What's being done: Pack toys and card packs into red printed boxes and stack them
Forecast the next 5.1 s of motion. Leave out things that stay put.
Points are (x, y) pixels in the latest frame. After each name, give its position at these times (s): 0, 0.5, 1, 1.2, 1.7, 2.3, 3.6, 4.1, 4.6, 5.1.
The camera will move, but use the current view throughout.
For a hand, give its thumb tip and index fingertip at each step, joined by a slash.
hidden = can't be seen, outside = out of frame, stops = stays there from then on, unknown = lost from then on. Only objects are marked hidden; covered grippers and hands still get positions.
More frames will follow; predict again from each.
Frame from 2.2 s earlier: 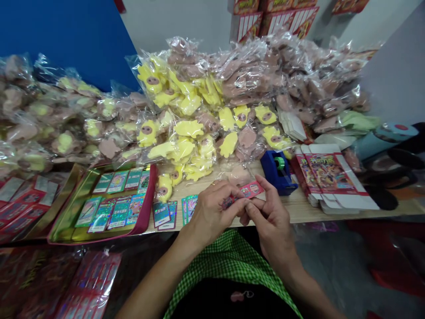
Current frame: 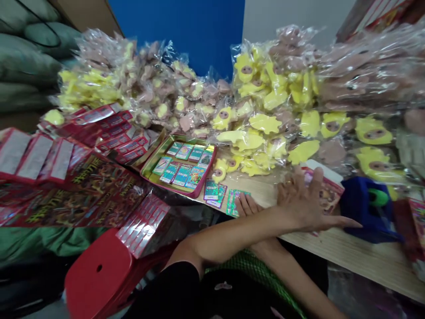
small red printed box: (323, 191) (323, 218) (323, 218) (323, 218) (323, 218) (323, 218) (267, 162) (284, 181) (312, 194) (310, 194)
teal card pack with dark border: (212, 191) (212, 191) (212, 193) (214, 194) (211, 193) (290, 188) hidden hidden hidden hidden
green shiny card pack: (241, 202) (241, 202) (242, 206) (243, 204) (242, 201) (300, 190) hidden hidden hidden hidden
bagged pink and yellow toy: (293, 190) (293, 190) (293, 190) (293, 190) (293, 190) hidden (290, 188) (324, 188) (394, 158) (318, 184)
left hand: (355, 224)/(323, 172) (201, 213)/(214, 198) (203, 211)/(217, 204) (203, 211)/(217, 205) (203, 208)/(213, 205) (283, 185)/(272, 180) (250, 161)/(245, 160) (274, 181)/(270, 182) (309, 188)/(304, 193) (305, 194)/(303, 196)
right hand: (241, 219)/(235, 200) (252, 227)/(240, 213) (248, 225)/(237, 213) (248, 222)/(236, 207) (246, 217)/(236, 203) (305, 189)/(300, 193) (315, 206)/(299, 188) (358, 176)/(341, 172) outside (376, 187)/(364, 176)

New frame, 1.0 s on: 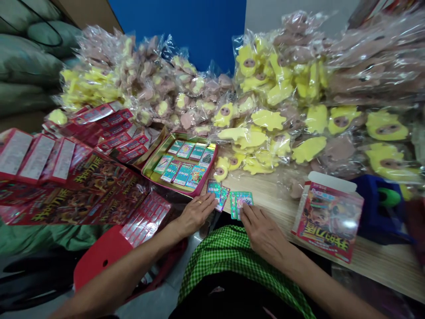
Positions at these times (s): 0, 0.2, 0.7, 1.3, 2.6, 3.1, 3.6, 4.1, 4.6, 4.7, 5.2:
small red printed box: (329, 218) (329, 218) (329, 218) (329, 218) (270, 161) (288, 181) (318, 194) (316, 194) (326, 194) (326, 193) (329, 193)
teal card pack with dark border: (214, 191) (215, 193) (212, 192) (294, 188) hidden hidden hidden hidden hidden hidden hidden
green shiny card pack: (244, 205) (245, 203) (245, 200) (304, 190) hidden hidden hidden hidden hidden hidden hidden
bagged pink and yellow toy: (296, 189) (296, 189) (296, 189) hidden (295, 186) (332, 187) (413, 155) (326, 183) hidden hidden hidden
left hand: (204, 210)/(219, 202) (204, 209)/(219, 203) (204, 206)/(215, 204) (287, 184)/(276, 179) (253, 160)/(247, 159) (278, 180)/(273, 181) (315, 188)/(310, 193) (311, 194)/(308, 196) (316, 192)/(306, 197) (316, 189)/(306, 196) (309, 182)/(291, 171)
right hand: (251, 224)/(239, 212) (251, 221)/(238, 206) (248, 216)/(238, 201) (311, 189)/(305, 192) (321, 206)/(305, 186) (371, 175)/(351, 171) outside (392, 188)/(378, 176) (372, 203)/(354, 201) (377, 213)/(358, 200) (361, 208)/(347, 193)

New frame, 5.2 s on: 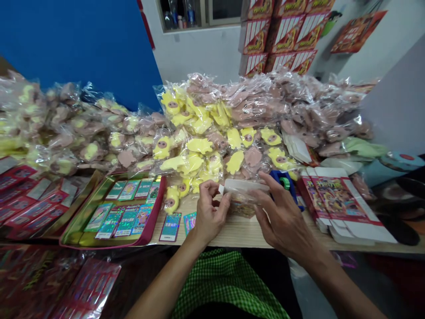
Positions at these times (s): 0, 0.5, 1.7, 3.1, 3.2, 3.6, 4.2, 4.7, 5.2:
small red printed box: (244, 197) (242, 195) (244, 193) (257, 194) stops
left hand: (229, 194)/(218, 188) (229, 189)/(216, 192) (236, 196)/(229, 182) (252, 203)/(259, 199) (252, 203)/(260, 200) (251, 204)/(260, 199) (250, 203)/(259, 199) (249, 203)/(259, 200) (254, 201)/(257, 201)
right hand: (258, 203)/(250, 195) (261, 197)/(254, 192) (262, 201)/(256, 195) (294, 200)/(294, 203) (295, 200)/(299, 203) (307, 201)/(309, 204) (288, 199)/(296, 205) (292, 199)/(307, 206) (299, 212)/(304, 220)

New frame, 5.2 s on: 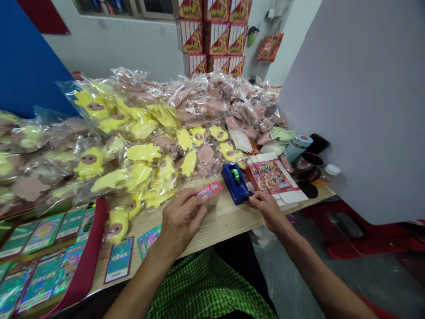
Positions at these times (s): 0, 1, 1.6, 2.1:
small red printed box: (208, 191) (203, 198) (209, 192) (194, 207)
left hand: (202, 203)/(206, 201) (200, 205)/(200, 196) (207, 199)/(206, 202) (176, 212)/(169, 212)
right hand: (247, 197)/(252, 203) (202, 201)/(205, 180) (204, 204)/(217, 177) (244, 202)/(248, 179)

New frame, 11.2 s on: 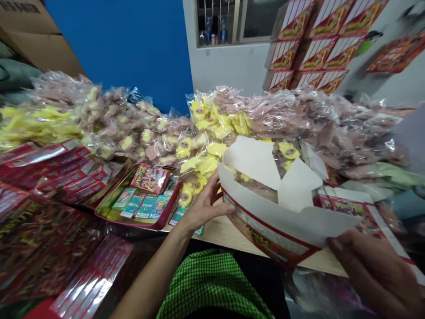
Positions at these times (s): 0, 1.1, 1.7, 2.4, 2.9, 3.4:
large red display carton: (279, 213) (256, 243) (252, 243) (252, 256) (254, 262) (257, 271)
left hand: (234, 210)/(228, 174) (222, 236)/(217, 208) (215, 230)/(216, 214) (220, 221)/(233, 225) (229, 235)/(231, 201) (224, 221)/(237, 219)

